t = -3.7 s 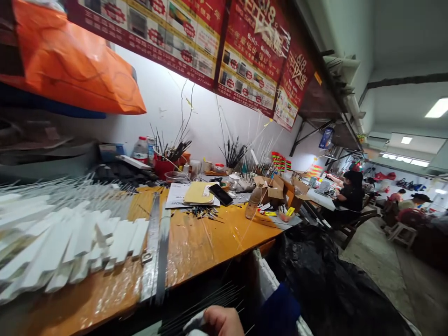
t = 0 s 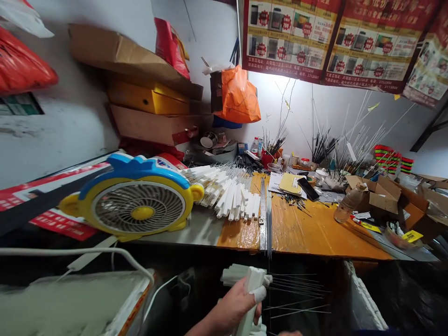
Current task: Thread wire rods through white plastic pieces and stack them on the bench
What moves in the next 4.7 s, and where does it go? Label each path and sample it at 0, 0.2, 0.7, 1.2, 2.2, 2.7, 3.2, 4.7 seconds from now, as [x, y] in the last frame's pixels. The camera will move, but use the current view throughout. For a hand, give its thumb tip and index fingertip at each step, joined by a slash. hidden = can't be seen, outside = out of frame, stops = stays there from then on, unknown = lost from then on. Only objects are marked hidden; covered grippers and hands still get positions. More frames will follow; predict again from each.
bundle of white plastic pieces: [252, 299] [258, 300] [254, 324] [255, 330] [258, 335] [256, 331] [255, 329] hidden
thin wire rod: hidden hidden [356, 261] [356, 254] [321, 249] [328, 271] [317, 281] hidden
left hand: [265, 290]/[264, 290] [275, 321]/[268, 303] [266, 334]/[252, 327] outside/[255, 331] outside outside outside unknown

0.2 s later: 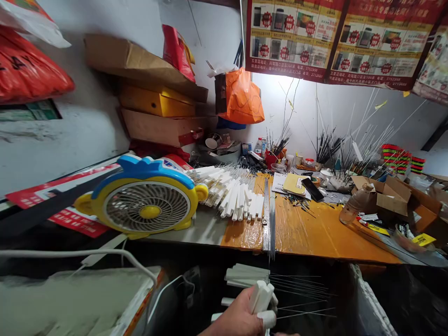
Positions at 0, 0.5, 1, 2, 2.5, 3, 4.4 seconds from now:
bundle of white plastic pieces: [261, 301] [257, 326] [258, 332] outside [259, 332] [258, 330] hidden
thin wire rod: hidden [362, 264] [361, 258] [325, 252] [332, 274] [321, 284] hidden
left hand: [278, 324]/[271, 305] outside/[255, 328] outside/[258, 332] outside outside outside unknown

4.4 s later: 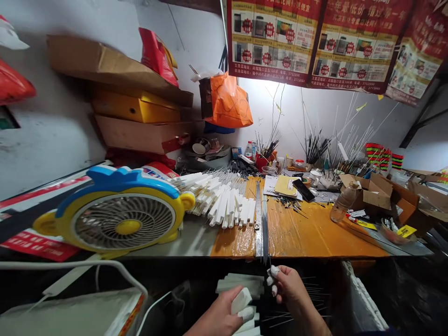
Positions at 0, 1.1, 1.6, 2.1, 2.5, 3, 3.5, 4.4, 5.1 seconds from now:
bundle of white plastic pieces: hidden [252, 297] [253, 317] [253, 332] outside outside outside outside [241, 327]
thin wire rod: [270, 250] hidden hidden [337, 265] [346, 256] [327, 261] [331, 286] [318, 285] [286, 295]

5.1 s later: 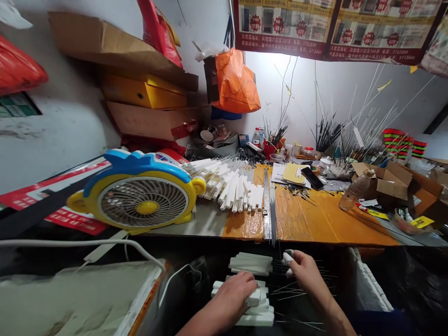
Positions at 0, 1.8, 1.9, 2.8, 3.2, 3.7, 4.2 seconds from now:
bundle of white plastic pieces: [252, 296] hidden [251, 296] [252, 302] [253, 306] [257, 305] [258, 292]
thin wire rod: hidden [302, 208] [288, 214] [345, 242] [340, 249] [315, 244] [306, 254]
right hand: [282, 255]/[286, 260] [290, 219]/[291, 225] [289, 230]/[286, 232] [281, 281]/[275, 281] [281, 289]/[271, 288] [273, 291]/[276, 306] [271, 300]/[281, 310]

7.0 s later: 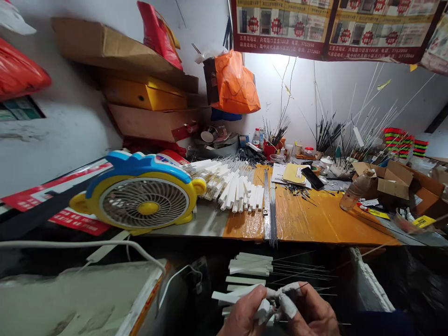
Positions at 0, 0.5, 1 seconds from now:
left hand: [272, 307]/[273, 311] [271, 309]/[271, 310] [276, 320]/[274, 314]

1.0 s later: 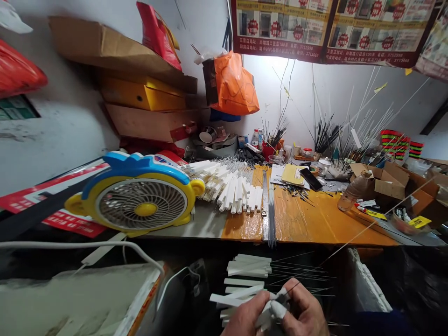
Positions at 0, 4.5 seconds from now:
stack of white pieces threaded on wires: [249, 267] [260, 280]
left hand: [275, 321]/[273, 315] [263, 306]/[271, 254]

